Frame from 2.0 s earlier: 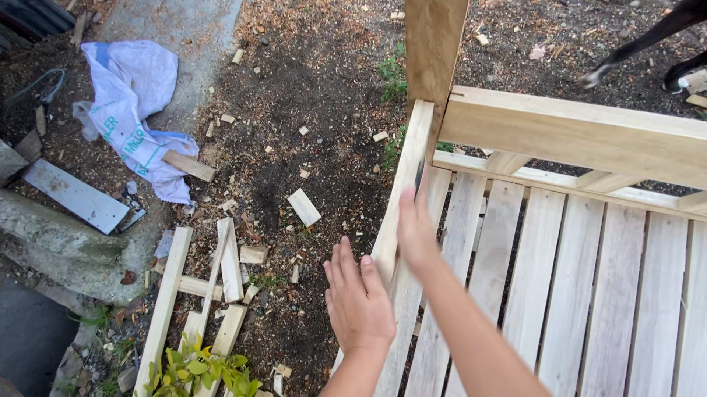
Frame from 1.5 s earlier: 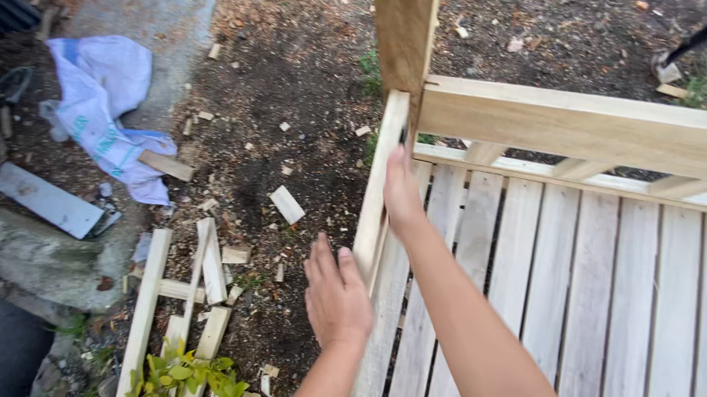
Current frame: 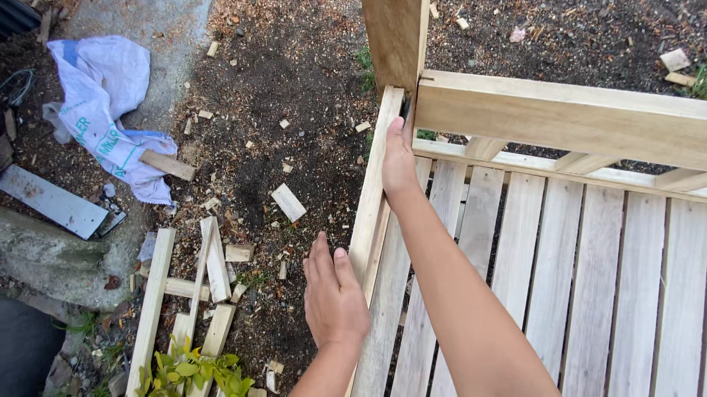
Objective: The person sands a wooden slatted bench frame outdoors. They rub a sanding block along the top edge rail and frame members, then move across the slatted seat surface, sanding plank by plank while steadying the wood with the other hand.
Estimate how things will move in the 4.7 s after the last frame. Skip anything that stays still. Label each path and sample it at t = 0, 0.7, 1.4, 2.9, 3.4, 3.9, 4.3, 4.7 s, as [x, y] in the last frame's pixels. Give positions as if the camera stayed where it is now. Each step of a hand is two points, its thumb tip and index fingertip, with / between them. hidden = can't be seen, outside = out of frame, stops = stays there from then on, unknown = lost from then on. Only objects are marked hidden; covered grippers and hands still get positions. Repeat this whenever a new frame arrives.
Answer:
sandpaper sheet, black with tan printed backing: [405, 110] [407, 136] [408, 158] [397, 184] [396, 189] [392, 188] [392, 189] [396, 160]
left hand: [338, 250]/[319, 234] [343, 248]/[320, 233] [351, 252]/[329, 237] [343, 251]/[325, 235] [343, 252]/[326, 236] [341, 255]/[326, 239] [340, 253]/[323, 233] [324, 247]/[314, 223]
right hand: [398, 115]/[393, 108] [400, 142]/[403, 126] [405, 162]/[397, 167] [392, 180]/[387, 163] [390, 185]/[375, 188] [385, 188]/[388, 171] [384, 199]/[387, 170] [394, 162]/[382, 143]

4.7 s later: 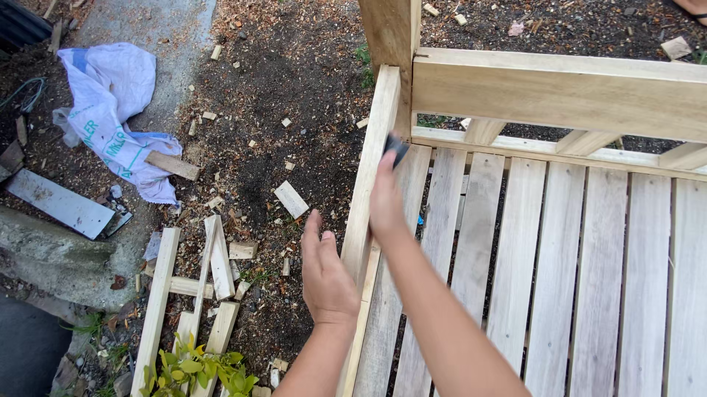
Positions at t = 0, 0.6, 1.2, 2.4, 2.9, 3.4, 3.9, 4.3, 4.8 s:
sandpaper sheet, black with tan printed backing: [395, 149] [382, 211] [365, 261] hidden hidden [435, 130] [444, 94] [409, 215] [398, 238]
left hand: [325, 236]/[316, 213] [316, 230]/[309, 203] [303, 221]/[299, 193] [324, 252]/[301, 220] [330, 255]/[308, 224] [341, 256]/[323, 224] [341, 258]/[321, 228] [341, 256]/[320, 225] [326, 244]/[306, 215]
right hand: [393, 149]/[382, 134] [378, 214]/[383, 181] [354, 265]/[368, 220] [357, 171]/[356, 130] [353, 171]/[356, 147] [377, 166]/[383, 167] [386, 130]/[397, 132] [364, 261]/[373, 256] [360, 282]/[337, 252]

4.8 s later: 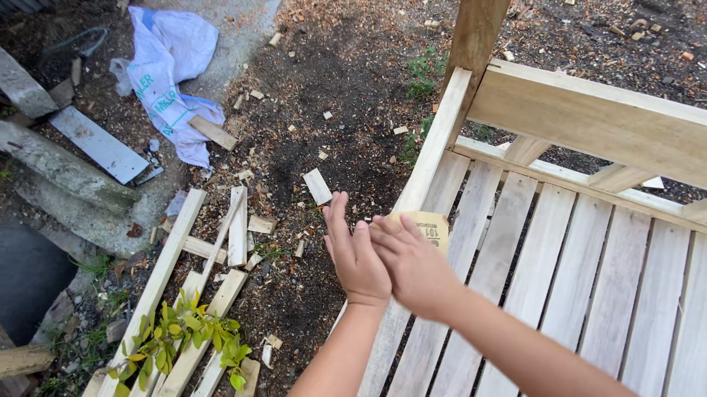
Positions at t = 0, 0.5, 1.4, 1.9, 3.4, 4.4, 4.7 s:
sandpaper sheet, black with tan printed backing: [425, 232] [382, 310] [424, 226] [423, 229] [381, 221] [367, 229] [397, 307]
left hand: [359, 222]/[344, 192] [295, 213]/[282, 192] [327, 258]/[311, 229] [317, 276]/[301, 243] [348, 267]/[326, 229] [331, 300]/[314, 265] [333, 314]/[313, 273]
right hand: [381, 265]/[364, 234] [331, 358]/[320, 316] [358, 218]/[365, 188] [347, 236]/[352, 199] [374, 237]/[385, 198] [362, 245]/[372, 207] [337, 335]/[323, 289]

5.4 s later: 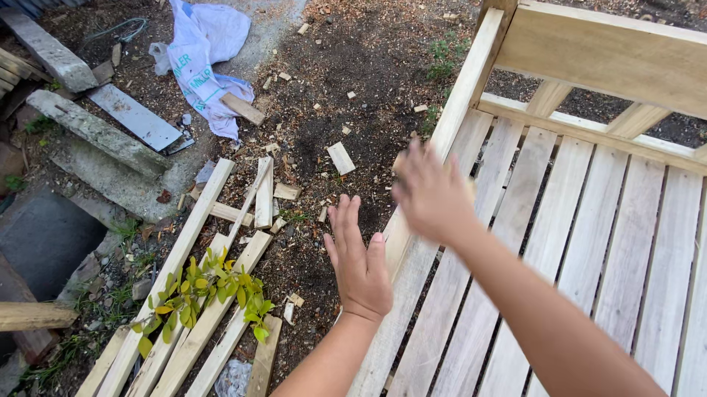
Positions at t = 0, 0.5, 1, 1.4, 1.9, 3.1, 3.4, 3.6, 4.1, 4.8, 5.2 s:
sandpaper sheet, black with tan printed backing: [433, 182] [450, 196] [434, 219] [411, 263] [413, 268] [406, 246] [416, 232] [409, 251] [435, 255] [456, 206] [461, 193]
left hand: [378, 236]/[355, 199] [376, 233]/[352, 194] [363, 229]/[338, 195] [342, 268]/[319, 232] [353, 265]/[330, 225] [361, 262]/[337, 222] [363, 262]/[338, 221] [365, 261]/[340, 221] [366, 261]/[342, 222] stops
right hand: [398, 191]/[402, 156] [382, 201]/[383, 170] [371, 234]/[370, 197] [354, 279]/[346, 243] [362, 296]/[347, 254] [378, 271]/[372, 232] [393, 255]/[392, 216] [388, 270]/[388, 232] [387, 280]/[383, 235] [418, 212]/[397, 175] [434, 200]/[405, 164]

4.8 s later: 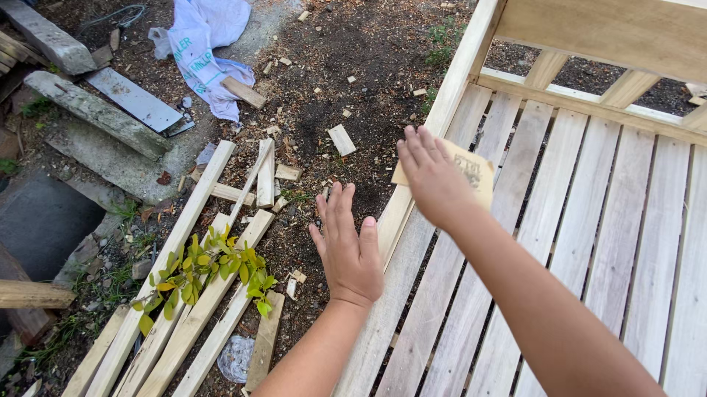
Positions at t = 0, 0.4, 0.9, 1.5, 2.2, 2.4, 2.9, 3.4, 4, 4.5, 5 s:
sandpaper sheet, black with tan printed backing: [458, 173] [463, 163] [459, 169] [464, 156] [471, 144] [435, 248] [472, 159] [452, 146] [459, 129] [456, 131] [439, 157]
left hand: [371, 221]/[350, 187] [375, 222]/[352, 187] [373, 224]/[351, 189] [375, 225]/[352, 190] [375, 223]/[351, 188] [374, 223]/[350, 189] [376, 222]/[352, 188] [376, 223]/[352, 190] [382, 226]/[359, 193] [393, 225]/[367, 187] [390, 204]/[364, 170]
right hand: [421, 181]/[400, 144] [436, 171]/[408, 135] [439, 182]/[405, 145] [445, 168]/[411, 131] [441, 142]/[423, 101] [389, 261]/[370, 219] [437, 154]/[422, 111] [449, 145]/[452, 94] [456, 110]/[433, 128] [452, 116]/[448, 106] [438, 144]/[442, 129]

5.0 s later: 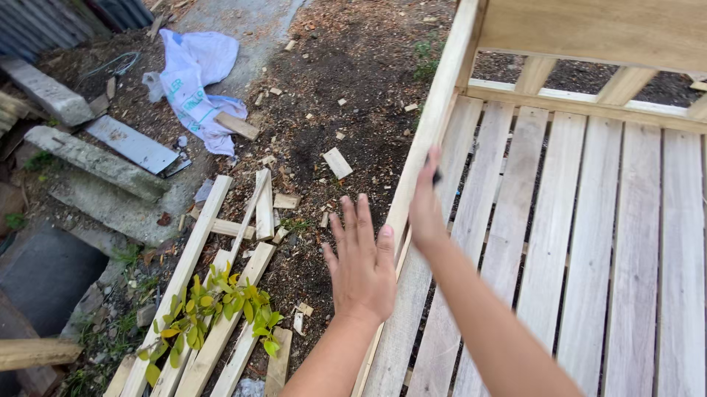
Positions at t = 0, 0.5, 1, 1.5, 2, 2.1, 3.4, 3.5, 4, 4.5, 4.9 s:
sandpaper sheet, black with tan printed backing: [435, 174] [423, 208] [405, 257] [433, 169] [456, 118] [445, 148] [446, 142] [423, 208] [448, 138] [456, 127] [419, 229]
right hand: [432, 162]/[435, 145] [419, 199]/[424, 165] [401, 250]/[403, 205] [427, 156]/[434, 131] [451, 103]/[431, 100] [442, 133]/[436, 119] [446, 128]/[435, 117] [420, 205]/[426, 171] [447, 128]/[417, 124] [454, 111]/[414, 124] [420, 219]/[414, 198]

